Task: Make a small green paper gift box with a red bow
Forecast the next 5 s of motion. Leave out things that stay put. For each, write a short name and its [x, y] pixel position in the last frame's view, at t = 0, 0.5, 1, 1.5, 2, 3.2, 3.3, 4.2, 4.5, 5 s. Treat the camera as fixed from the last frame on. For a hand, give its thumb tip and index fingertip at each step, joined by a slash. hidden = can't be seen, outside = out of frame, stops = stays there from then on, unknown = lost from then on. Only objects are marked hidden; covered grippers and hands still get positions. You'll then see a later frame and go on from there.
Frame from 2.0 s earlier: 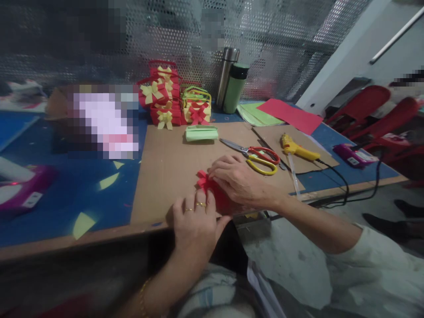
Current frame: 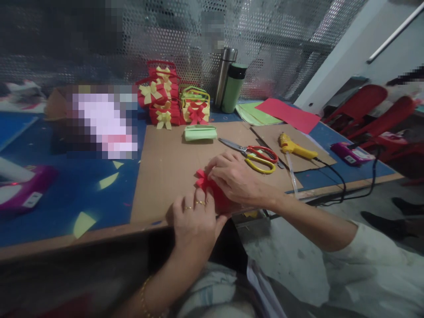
red paper bow: [205, 183] [205, 182] [208, 183] [205, 182] [205, 183] [209, 188] [209, 189] [213, 191] stops
left hand: [217, 209]/[208, 192] [218, 208]/[208, 192] [223, 208]/[208, 188] [222, 208]/[208, 190] [223, 208]/[207, 190] [201, 216]/[199, 201] [202, 218]/[201, 208] unknown
right hand: [213, 177]/[211, 186] [213, 176]/[212, 187] [227, 161]/[224, 168] [210, 174]/[214, 184] [210, 175]/[215, 187] [221, 213]/[219, 206] [223, 210]/[219, 206] [280, 224]/[268, 221] [286, 219]/[275, 220] [236, 204]/[234, 204]

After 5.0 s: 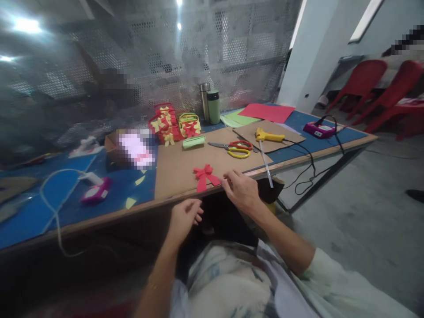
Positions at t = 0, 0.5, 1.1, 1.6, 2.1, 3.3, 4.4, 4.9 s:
red paper bow: [205, 176] [208, 176] [201, 207] [207, 206] [192, 197] [166, 180] [177, 183] [176, 183]
red and yellow handled scissors: [233, 148] [233, 148] [233, 148] [233, 148] [232, 149] [219, 203] [216, 209] [216, 209]
left hand: [202, 202]/[202, 204] [204, 208]/[205, 209] [196, 208]/[192, 192] [208, 210]/[203, 195] [194, 199]/[186, 188] [168, 182]/[158, 178] [179, 182]/[170, 180] [179, 182]/[169, 180]
right hand: [219, 180]/[221, 183] [215, 180]/[218, 182] [206, 206]/[209, 202] [209, 206]/[209, 205] [242, 147]/[241, 150] [209, 213]/[209, 203] [204, 216]/[206, 205] [205, 215]/[205, 205]

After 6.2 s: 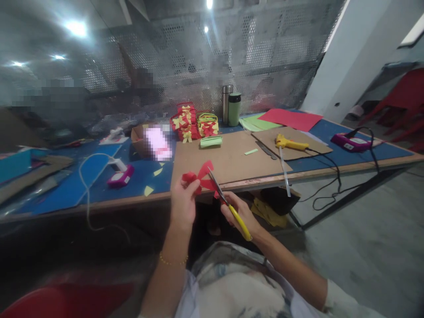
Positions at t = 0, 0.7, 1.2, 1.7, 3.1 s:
red paper bow: [198, 179] [208, 182] [206, 181] [197, 166] [201, 146]
red and yellow handled scissors: [228, 205] [230, 200] [232, 194] [230, 158] [238, 159]
left hand: [202, 180]/[193, 176] [211, 184]/[202, 180] [211, 181]/[202, 177] [199, 167]/[198, 162] [202, 150]/[198, 152]
right hand: [217, 207]/[216, 202] [219, 203]/[220, 198] [223, 192]/[223, 190] [233, 158]/[234, 157] [219, 161]/[218, 163]

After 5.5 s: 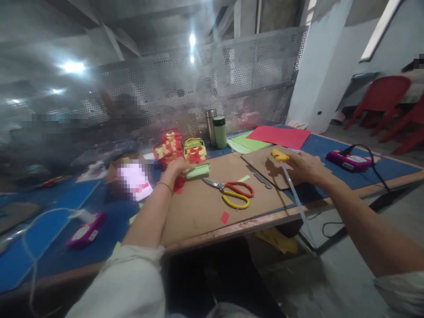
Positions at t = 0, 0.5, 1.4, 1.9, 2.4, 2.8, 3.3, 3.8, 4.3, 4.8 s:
yellow hot glue gun: [282, 157] [244, 141] [206, 167] [206, 169] [204, 174] stops
small green paper gift box: [197, 171] [193, 169] [184, 165] [187, 167] stops
right hand: [284, 164]/[282, 158] [244, 146]/[242, 151] [205, 174]/[210, 180] [207, 176]/[209, 178] [207, 179]/[203, 176] [208, 179]/[202, 175] [207, 179]/[203, 174] [208, 179]/[203, 175] stops

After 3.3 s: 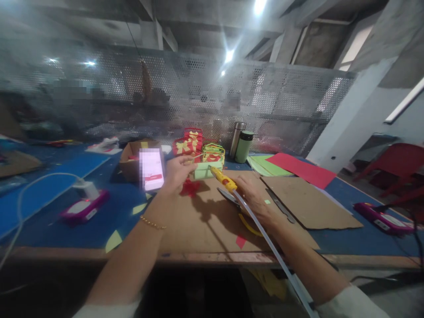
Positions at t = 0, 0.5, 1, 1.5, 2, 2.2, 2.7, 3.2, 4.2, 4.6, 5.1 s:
yellow hot glue gun: [225, 181] [226, 181] [227, 180] [226, 181] [226, 182] [227, 181] [227, 180] [238, 179] [300, 195] [302, 197] [304, 198]
small green paper gift box: [206, 170] [206, 169] [206, 170] [206, 170] [206, 170] [206, 169] [206, 169] [205, 168] [198, 158] [195, 153] [176, 133]
right hand: [230, 189]/[224, 183] [230, 189]/[223, 183] [230, 188]/[224, 184] [230, 188]/[224, 186] [229, 189]/[224, 186] [230, 188]/[225, 186] [230, 187]/[226, 185] [245, 186]/[235, 176] [309, 201]/[301, 194] [251, 182]/[254, 188] [202, 180]/[204, 185]

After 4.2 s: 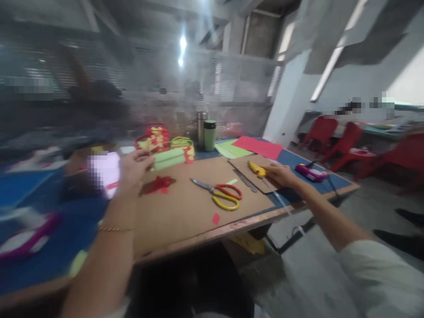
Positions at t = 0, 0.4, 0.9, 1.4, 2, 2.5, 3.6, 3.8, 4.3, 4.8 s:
red paper bow: [161, 184] [161, 184] [157, 188] [160, 192] [180, 165] [187, 161] stops
small green paper gift box: [164, 156] [160, 152] [132, 134] [136, 143] [177, 153] [182, 157] [181, 160] stops
right hand: [266, 173]/[259, 169] [219, 169]/[221, 173] [174, 177]/[177, 181] [165, 182]/[170, 184] [189, 160]/[192, 165] [193, 158]/[196, 164] [191, 159]/[192, 162] [191, 159]/[192, 163] stops

